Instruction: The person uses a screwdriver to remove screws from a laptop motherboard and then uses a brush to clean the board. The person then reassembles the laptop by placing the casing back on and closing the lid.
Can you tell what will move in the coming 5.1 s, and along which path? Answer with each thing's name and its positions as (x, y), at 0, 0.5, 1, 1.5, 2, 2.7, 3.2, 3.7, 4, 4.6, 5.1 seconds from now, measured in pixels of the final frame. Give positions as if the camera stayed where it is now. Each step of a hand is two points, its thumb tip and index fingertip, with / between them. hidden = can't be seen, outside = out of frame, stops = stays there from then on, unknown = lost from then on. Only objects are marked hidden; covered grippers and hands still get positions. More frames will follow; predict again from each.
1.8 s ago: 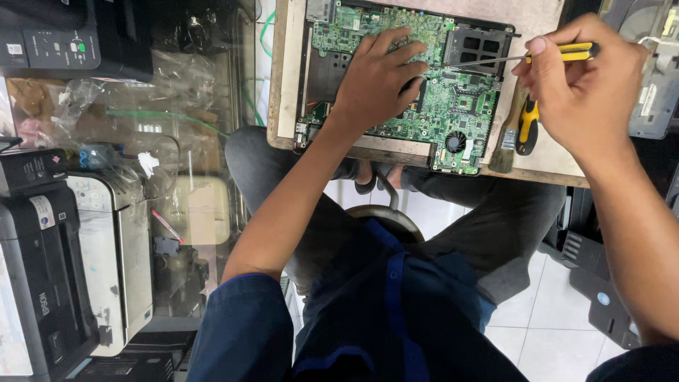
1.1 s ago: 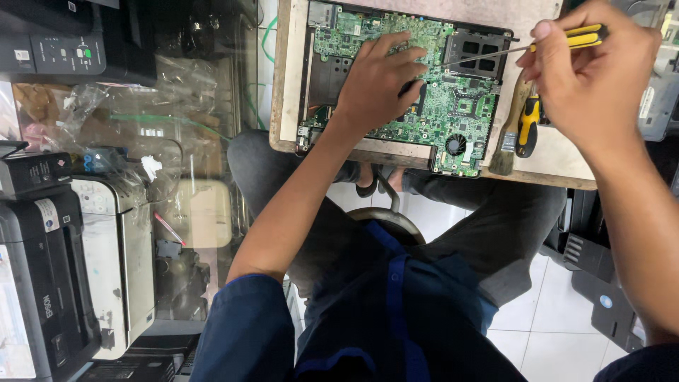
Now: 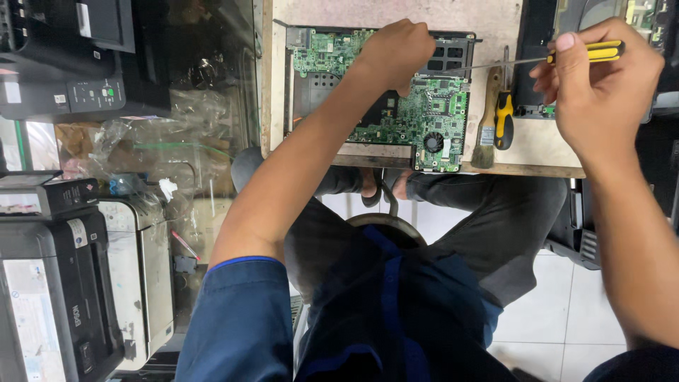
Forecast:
long screwdriver with yellow striped handle: (541, 59) (541, 69) (543, 77) (539, 82) (483, 83) (453, 97) (445, 98) (444, 100) (447, 101) (411, 66) (400, 59)
left hand: (403, 88)/(407, 66) (403, 91)/(411, 63) (400, 86)/(411, 64) (416, 79)/(401, 63) (397, 81)/(400, 87) (395, 85)/(395, 77) (396, 91)/(393, 82) (398, 90)/(394, 77) (388, 77)/(386, 73) (368, 85)/(376, 76) (369, 84)/(370, 75)
right hand: (566, 29)/(569, 57) (565, 41)/(563, 66) (566, 52)/(563, 73) (547, 62)/(539, 81) (497, 92)/(494, 92) (460, 107)/(462, 99) (457, 111)/(456, 106) (455, 110)/(455, 108) (449, 101)/(454, 97) (401, 85)/(400, 81) (392, 89)/(406, 77)

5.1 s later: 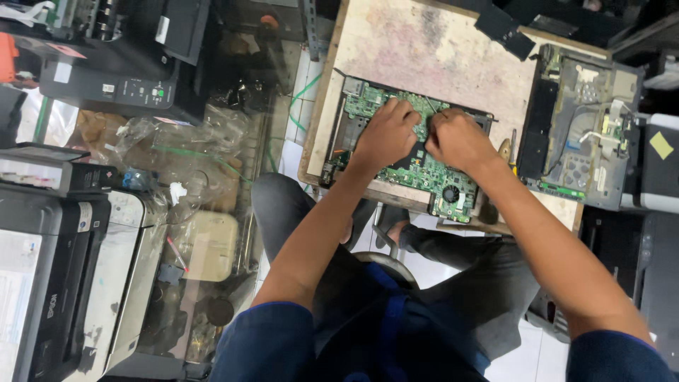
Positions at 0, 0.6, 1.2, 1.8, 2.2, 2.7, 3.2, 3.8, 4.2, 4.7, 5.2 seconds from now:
long screwdriver with yellow striped handle: (437, 117) (455, 141) (458, 143) (457, 140) (455, 135) (452, 139) (476, 143) (504, 136) (505, 132) (505, 133) (499, 137)
left hand: (411, 130)/(415, 123) (413, 129)/(413, 120) (412, 128)/(413, 118) (413, 130)/(414, 119) (422, 131)/(414, 129) (419, 128)/(417, 129) (396, 103)/(401, 97) (411, 129)/(414, 119) (412, 133)/(417, 125) (414, 136)/(419, 128) (417, 144)/(422, 139)
right hand: (426, 139)/(438, 132) (429, 136)/(436, 129) (434, 138)/(437, 130) (434, 138)/(439, 132) (426, 127)/(425, 126) (429, 123)/(424, 122) (477, 147)/(484, 145) (531, 130)/(525, 131) (533, 125)/(529, 128) (527, 125)/(523, 128) (512, 127)/(514, 133)

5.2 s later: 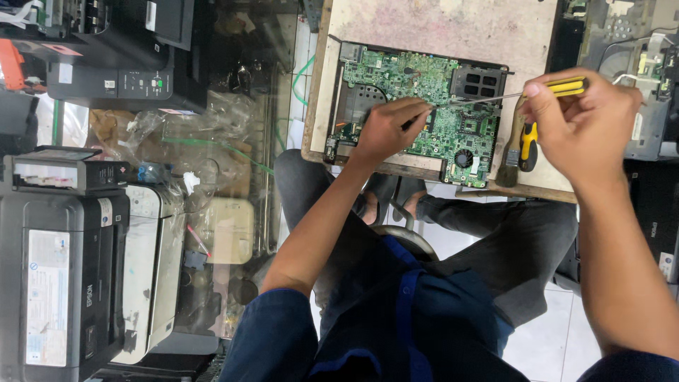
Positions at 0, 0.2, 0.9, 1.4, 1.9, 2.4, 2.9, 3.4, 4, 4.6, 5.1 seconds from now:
long screwdriver with yellow striped handle: (516, 95) (505, 105) (517, 106) (514, 79) (480, 75) (478, 71) (472, 71) (464, 69) (449, 61) (448, 60) (439, 58)
left hand: (426, 113)/(431, 107) (426, 116)/(430, 111) (429, 118)/(434, 112) (391, 109)/(400, 95) stops
right hand: (529, 83)/(533, 89) (517, 95)/(518, 103) (537, 96)/(532, 102) (532, 64)/(530, 72) (490, 61)/(492, 68) (490, 56)/(491, 64) (481, 58)/(482, 64) (469, 57)/(471, 61) (441, 50)/(451, 58) (447, 54)/(467, 49) (433, 46)/(458, 39)

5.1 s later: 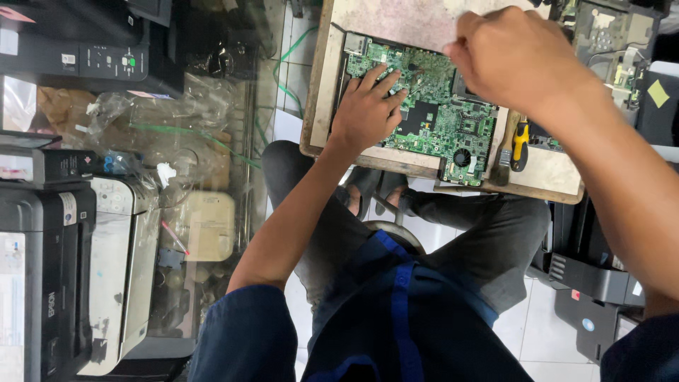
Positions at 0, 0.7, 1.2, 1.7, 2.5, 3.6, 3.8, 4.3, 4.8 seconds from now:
long screwdriver with yellow striped handle: (456, 58) (464, 49) (468, 41) (462, 54) hidden (448, 56) (447, 68) (460, 55) (458, 57)
left hand: (398, 107)/(404, 94) (448, 71)/(447, 72) (448, 68)/(458, 67) (456, 84)/(438, 92) (444, 78)/(430, 88) (437, 81)/(439, 85) (445, 77)/(433, 88) (445, 75)/(443, 84) (445, 76)/(443, 85)
right hand: (453, 46)/(476, 40) (453, 53)/(465, 27) (468, 45)/(469, 37) (459, 34)/(485, 43) (450, 41)/(464, 34) (451, 60)/(460, 63) (447, 45)/(473, 55) (451, 66)/(453, 34) (463, 64)/(457, 44)

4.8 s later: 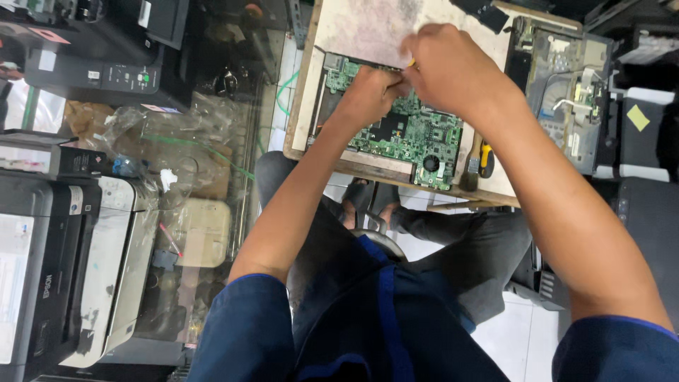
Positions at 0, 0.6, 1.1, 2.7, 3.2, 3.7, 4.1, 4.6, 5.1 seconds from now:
green laptop motherboard in base frame: (395, 120) (395, 120) (395, 120) hidden hidden hidden (409, 108) (400, 120) (399, 121)
long screwdriver with yellow striped handle: (410, 66) hidden hidden (466, 125) (536, 121) (584, 130) (547, 136) (525, 148) (499, 137)
left hand: (406, 85)/(406, 94) (399, 86)/(388, 98) (391, 81)/(381, 94) unknown
right hand: (413, 72)/(409, 55) (395, 68)/(411, 61) (393, 64)/(413, 61) (469, 166)/(475, 156) (496, 155)/(505, 153) (542, 132)/(532, 145) (485, 141)/(511, 160) (472, 146)/(484, 169) (465, 155)/(472, 175)

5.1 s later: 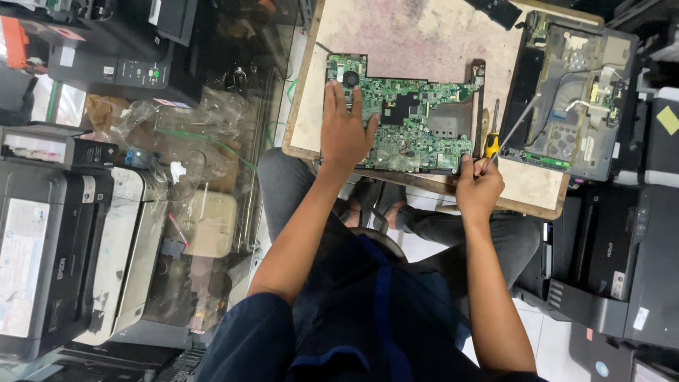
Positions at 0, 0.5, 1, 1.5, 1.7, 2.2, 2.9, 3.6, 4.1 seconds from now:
long screwdriver with yellow striped handle: (507, 138) (498, 136) (465, 140) (461, 148) stops
left hand: (377, 112)/(356, 88) (333, 98)/(322, 73) (343, 78)/(341, 57) (349, 81)/(349, 61) (356, 68)/(347, 53) (343, 60)/(347, 61) (336, 61)/(342, 61) (338, 55)/(341, 59) (332, 41)/(333, 35)
right hand: (471, 156)/(476, 176) (464, 160)/(470, 180) (460, 158)/(465, 175) stops

